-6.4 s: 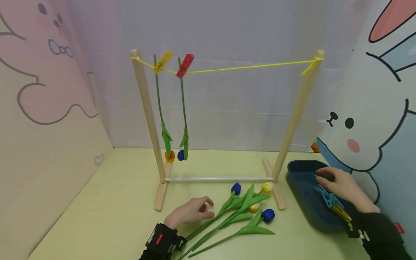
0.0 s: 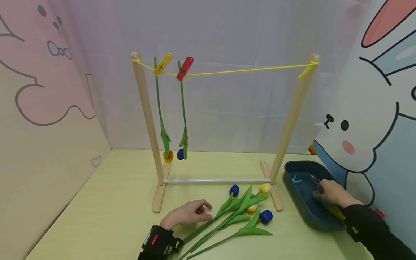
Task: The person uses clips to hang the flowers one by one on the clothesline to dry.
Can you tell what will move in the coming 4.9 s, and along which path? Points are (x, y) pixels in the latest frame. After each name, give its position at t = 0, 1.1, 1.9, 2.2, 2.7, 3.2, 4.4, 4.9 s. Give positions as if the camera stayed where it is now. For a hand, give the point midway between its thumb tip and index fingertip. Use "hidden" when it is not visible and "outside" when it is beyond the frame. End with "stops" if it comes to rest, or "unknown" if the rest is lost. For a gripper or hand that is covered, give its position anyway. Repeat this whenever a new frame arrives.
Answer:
white tulip: (220, 213) (220, 213) (218, 211) (218, 204) (215, 198) (215, 192) (210, 175) (207, 160)
teal clothespin: (318, 194) (282, 173) (277, 172) (280, 171) (283, 171) (286, 170) (289, 171) (292, 171)
left hand: (211, 214) (208, 226) (207, 222) (205, 213) (201, 207) (200, 201) (195, 184) (190, 177)
right hand: (315, 193) (283, 161) (276, 163) (280, 163) (283, 163) (286, 163) (290, 163) (294, 162)

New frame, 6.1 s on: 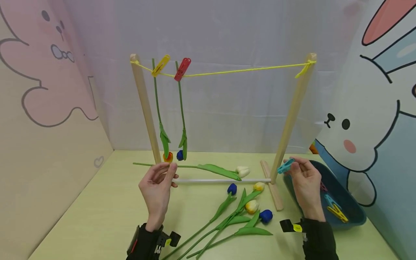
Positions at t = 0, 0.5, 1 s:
white tulip: (194, 167) (196, 146) (201, 120)
teal clothespin: (286, 166) (271, 130) (235, 78)
left hand: (172, 166) (178, 137) (199, 109)
right hand: (290, 161) (277, 124) (240, 68)

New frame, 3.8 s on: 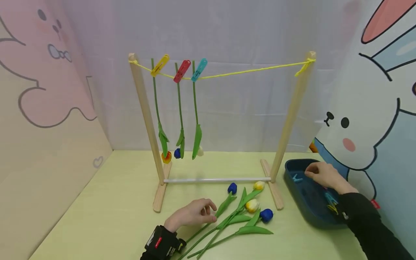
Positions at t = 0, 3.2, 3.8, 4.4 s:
light blue clothespin: (297, 178) hidden hidden (287, 162)
left hand: (215, 214) (214, 216) (214, 217) (212, 223)

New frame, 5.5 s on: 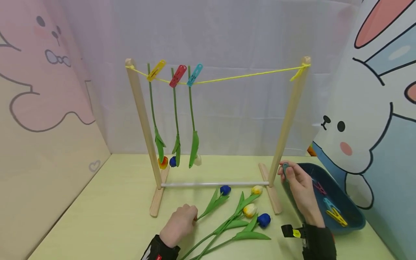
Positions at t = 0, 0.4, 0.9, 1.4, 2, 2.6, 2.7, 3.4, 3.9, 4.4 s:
blue tulip: (197, 219) (197, 205) (200, 194) (208, 188) (210, 186) (207, 186) (206, 186) (198, 186) (201, 163) (210, 135)
light blue clothespin: (285, 170) (289, 170) (289, 170) (289, 171) (288, 171) (288, 171) (288, 171) (285, 170) (275, 137) (257, 102)
left hand: (193, 221) (193, 210) (197, 201) (198, 193) (195, 185) (193, 183) (192, 183) (186, 179) (200, 160) (213, 141)
right hand: (283, 166) (285, 164) (286, 163) (284, 163) (284, 163) (284, 163) (284, 163) (283, 161) (274, 132) (255, 96)

